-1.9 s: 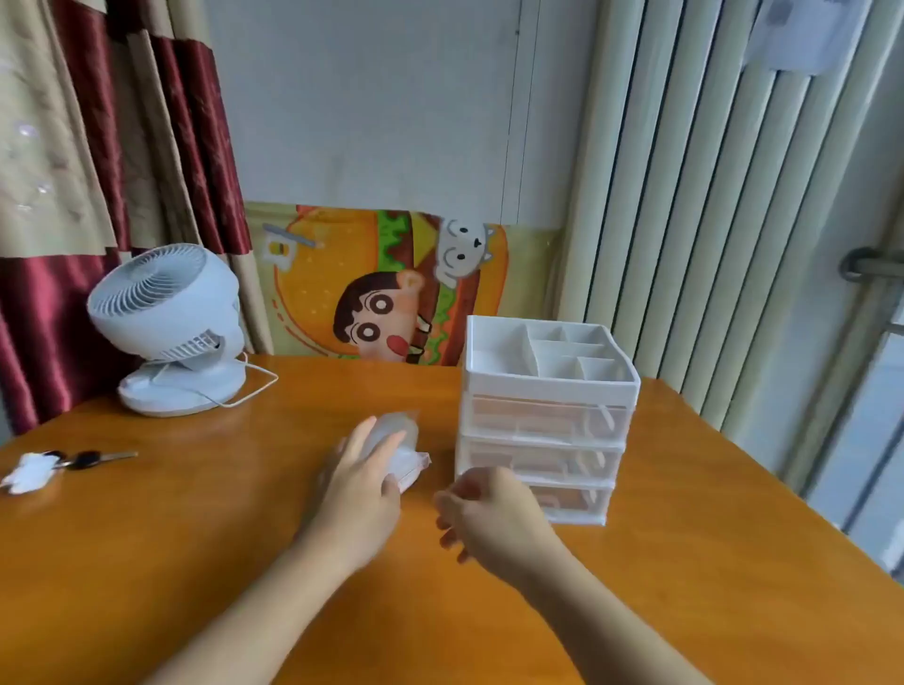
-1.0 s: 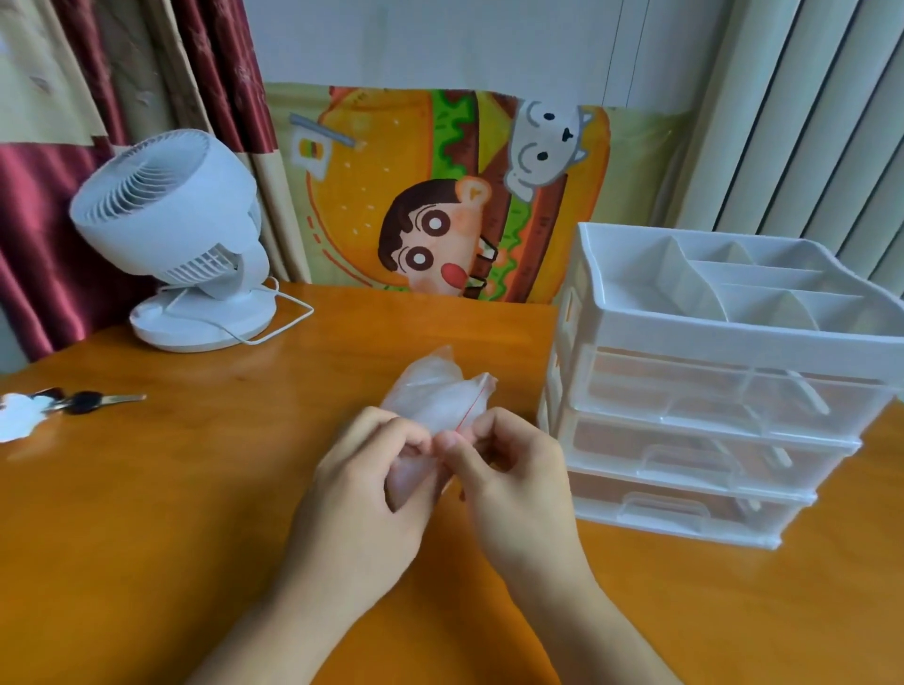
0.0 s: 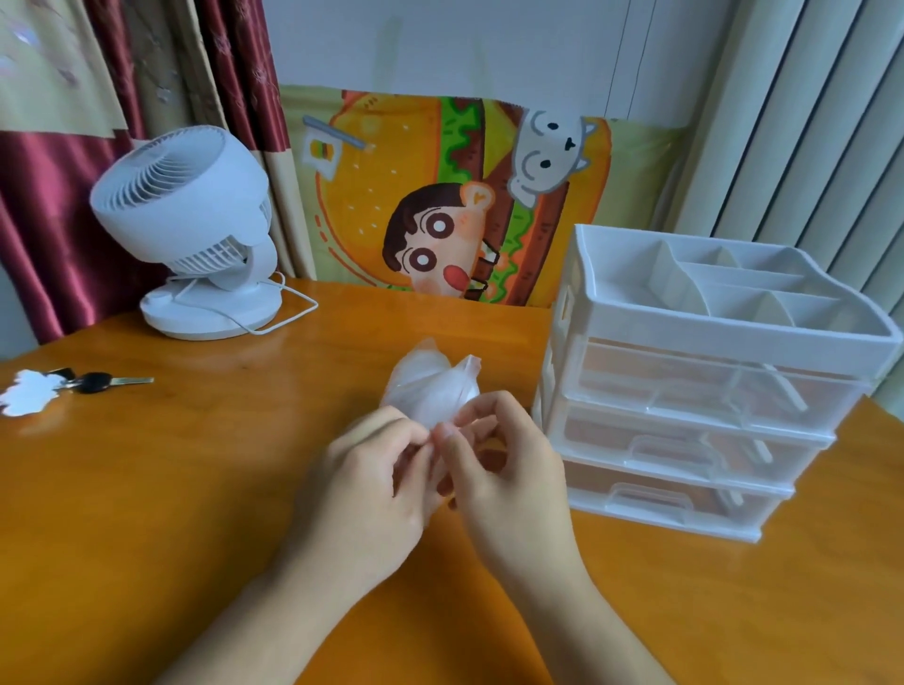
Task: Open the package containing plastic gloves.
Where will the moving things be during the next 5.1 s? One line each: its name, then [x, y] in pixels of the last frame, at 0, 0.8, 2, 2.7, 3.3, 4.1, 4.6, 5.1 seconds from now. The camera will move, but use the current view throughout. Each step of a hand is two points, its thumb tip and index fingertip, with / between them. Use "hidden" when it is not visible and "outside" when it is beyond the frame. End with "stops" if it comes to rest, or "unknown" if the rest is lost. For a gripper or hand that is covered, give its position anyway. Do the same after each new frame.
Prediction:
clear zip bag: [431, 400] [421, 397] [416, 414] [423, 433] [421, 408] [394, 392] [333, 365] [373, 385]
large bundle of plastic gloves: hidden hidden hidden hidden [445, 413] [421, 413] [461, 441] [444, 435]
left hand: [433, 437]/[436, 464] [454, 431]/[438, 447] [422, 436]/[434, 444] [396, 413]/[404, 426] [365, 361]/[397, 386] [370, 364]/[380, 380] [335, 351]/[322, 347] [347, 348]/[316, 352]
right hand: [450, 426]/[455, 439] [442, 437]/[455, 439] [428, 440]/[434, 443] [467, 438]/[480, 441] [494, 423]/[475, 436] [445, 454]/[423, 432] [472, 452]/[452, 444] [465, 430]/[449, 425]

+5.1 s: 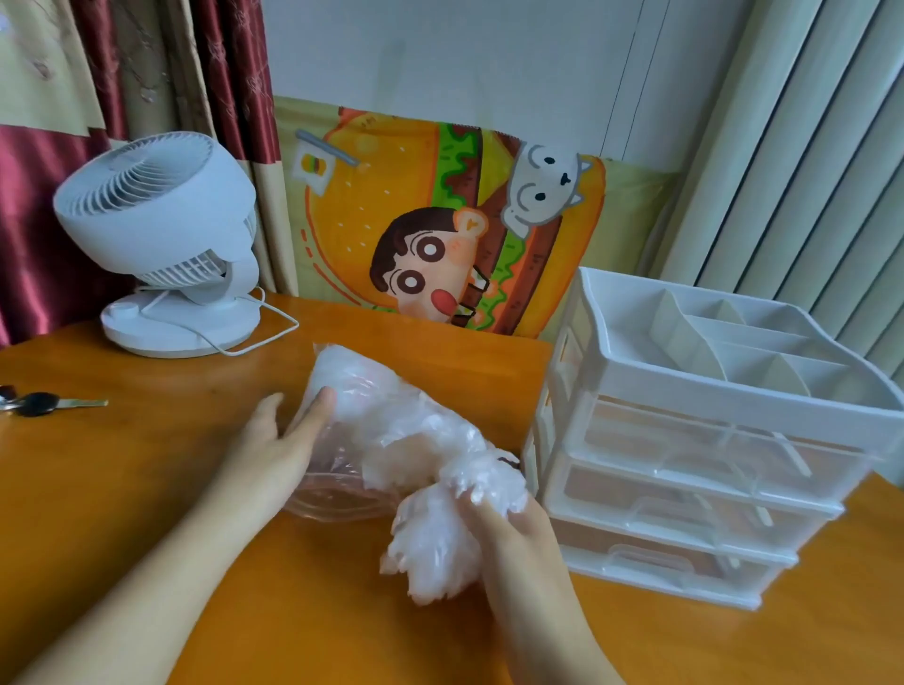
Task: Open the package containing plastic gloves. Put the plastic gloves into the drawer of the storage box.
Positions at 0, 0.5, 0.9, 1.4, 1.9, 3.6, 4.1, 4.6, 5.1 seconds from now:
clear zip bag: [356, 424] [335, 388] stops
clear plastic drawer: [718, 449] [718, 449] [718, 449] [868, 493] [801, 633] [744, 590] stops
large bundle of plastic gloves: [441, 506] [412, 468] [548, 536] [735, 572] [735, 572] [488, 516] [536, 507] [490, 471] [474, 462]
left hand: [331, 386]/[295, 383] [449, 514]/[460, 465] [515, 452]/[509, 433] [659, 341]/[611, 354] [632, 375]/[615, 368] [317, 414]/[317, 393] [496, 470]/[497, 462] [419, 448]/[436, 432] [390, 437]/[402, 419]
right hand: [459, 488]/[439, 477] [481, 514]/[454, 498] [775, 439]/[723, 471] [823, 469]/[777, 500] [804, 640]/[766, 676] [561, 458]/[574, 481] [514, 457]/[521, 477] [565, 459]/[573, 489] [575, 440]/[555, 484]

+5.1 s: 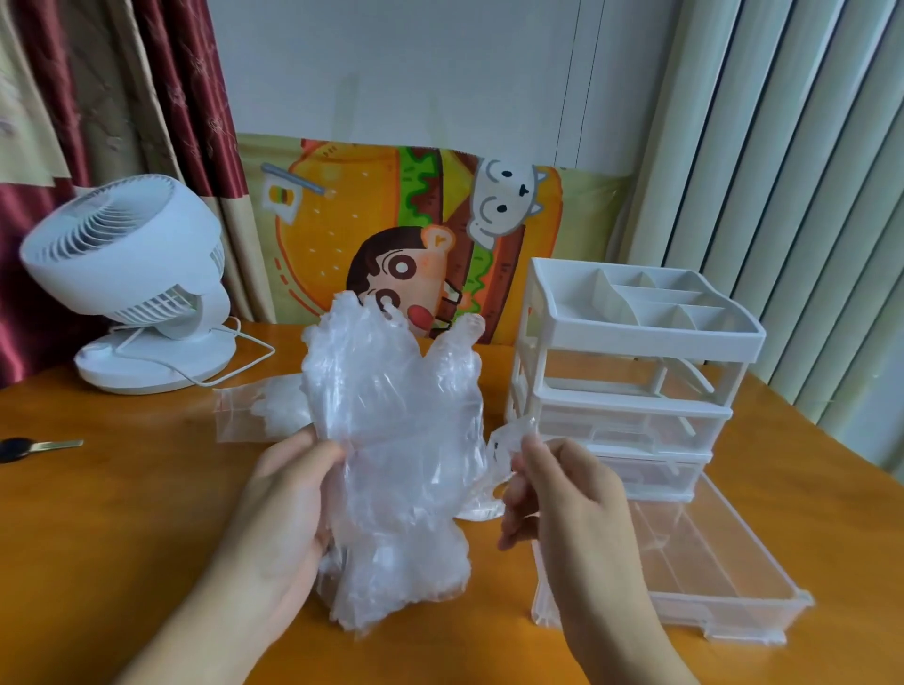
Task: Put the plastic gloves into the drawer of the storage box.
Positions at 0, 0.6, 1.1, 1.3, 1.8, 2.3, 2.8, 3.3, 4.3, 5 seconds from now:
large bundle of plastic gloves: [400, 459] [427, 455] [468, 450] [469, 463] [415, 451] [422, 492] [440, 502] [446, 503] [429, 493] [427, 605]
left hand: [350, 449]/[360, 430] [436, 474]/[431, 444] [375, 443]/[401, 432] [378, 445]/[375, 452] [458, 483]/[461, 460] [386, 436]/[401, 477] [428, 452]/[447, 490] [428, 483]/[448, 499] [423, 458]/[435, 470] [399, 452]/[426, 407]
right hand: [523, 435]/[509, 480] [471, 483]/[462, 459] [518, 444]/[510, 432] [509, 452]/[504, 442] [434, 484]/[438, 494] [504, 464]/[501, 463] [460, 475]/[465, 490] [483, 485]/[486, 508] [446, 510]/[438, 439] [468, 464]/[462, 424]

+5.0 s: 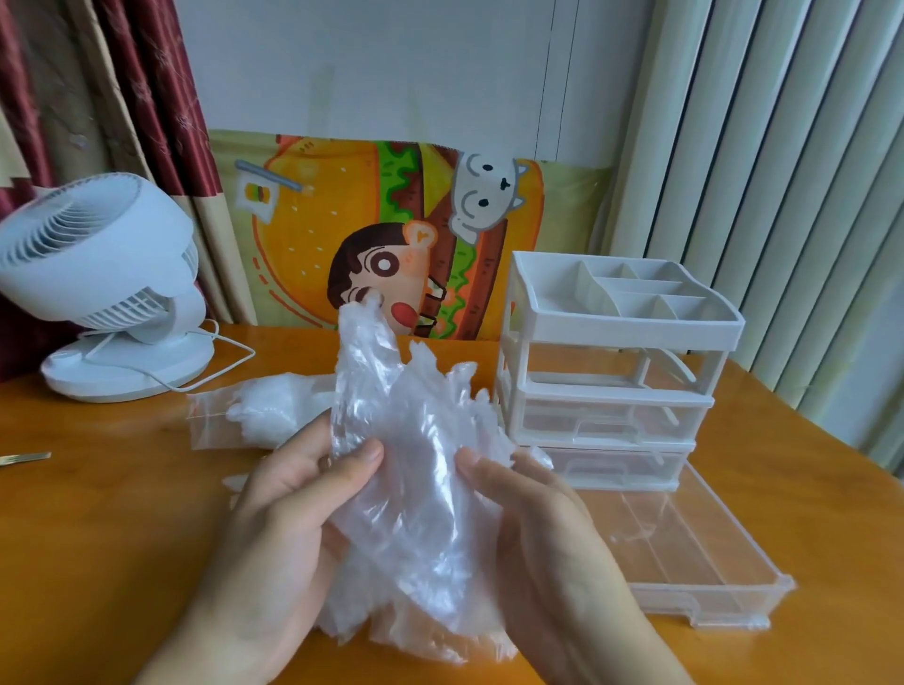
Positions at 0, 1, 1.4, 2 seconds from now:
small stack of plastic gloves: [417, 473] [470, 446] [440, 468] [446, 485]
left hand: [377, 453]/[403, 406] [391, 476]/[414, 436] [399, 479]/[399, 448] [402, 482]/[402, 457]
right hand: [448, 463]/[442, 421] [499, 445]/[493, 419] [525, 418]/[523, 443] [560, 410]/[556, 374]

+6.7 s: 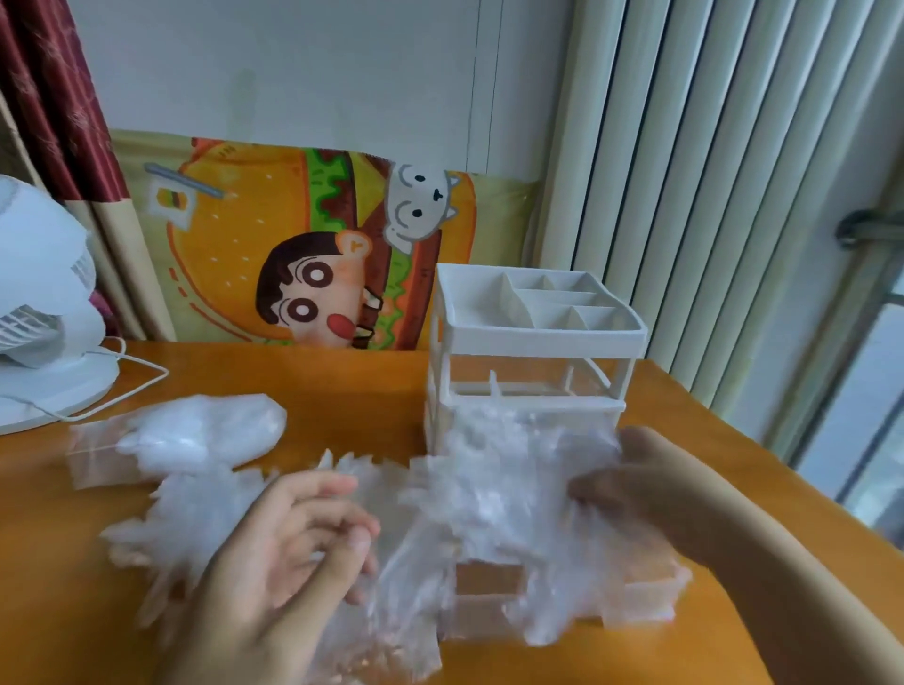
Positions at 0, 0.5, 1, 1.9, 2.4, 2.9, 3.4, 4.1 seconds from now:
small stack of plastic gloves: [530, 508] [598, 523] [579, 532] [573, 534] [531, 535] [482, 538] [533, 546] [565, 536]
left hand: [364, 551]/[366, 499] [586, 495]/[600, 482] [535, 527]/[529, 511] [570, 584]/[554, 514] [478, 509]/[442, 484] [385, 525]/[394, 532] [515, 488]/[537, 490] [532, 536]/[520, 505]
right hand: [569, 492]/[566, 481] [583, 497]/[586, 499] [618, 503]/[593, 495] [550, 556]/[530, 497] [560, 556]/[523, 478] [495, 547]/[492, 526] [524, 550]/[510, 495] [556, 555]/[544, 494]

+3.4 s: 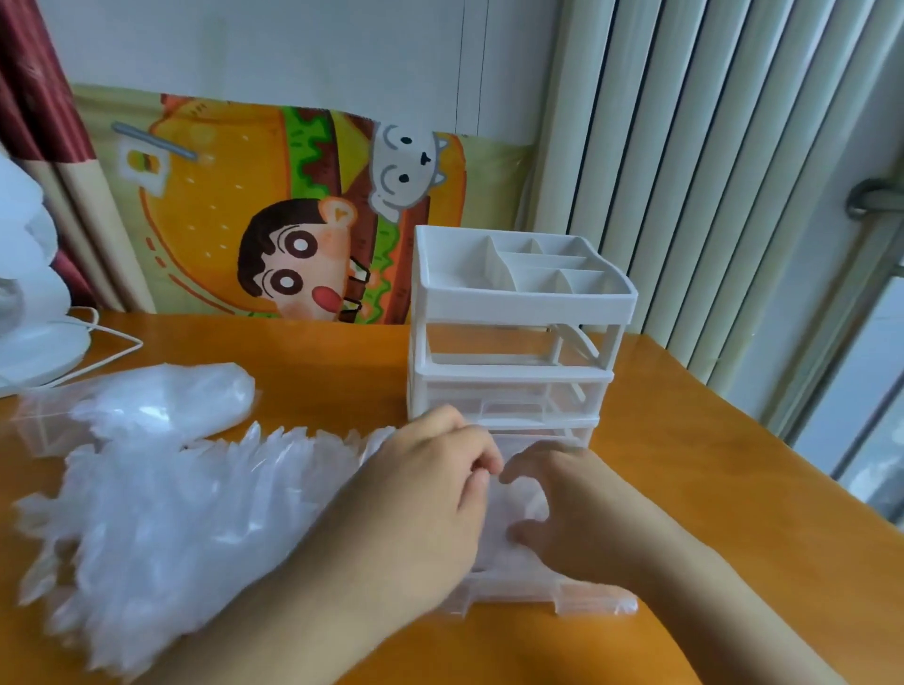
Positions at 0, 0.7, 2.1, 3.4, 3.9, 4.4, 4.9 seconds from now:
small stack of plastic gloves: [508, 520] [544, 509] [561, 512] stops
clear plastic glove: hidden hidden [347, 437] [305, 406] [292, 408] [311, 403] [316, 421]
left hand: [488, 458]/[512, 461] [511, 509]/[501, 478] [188, 371]/[295, 391] [294, 444]/[296, 418] [273, 449]/[279, 412] [302, 464]/[314, 428] [282, 467]/[308, 436]
right hand: [503, 524]/[491, 468] [537, 529]/[528, 467] [410, 431]/[399, 431] [387, 483]/[405, 479] [408, 489]/[392, 485] [421, 424]/[382, 460] [369, 513]/[353, 491]

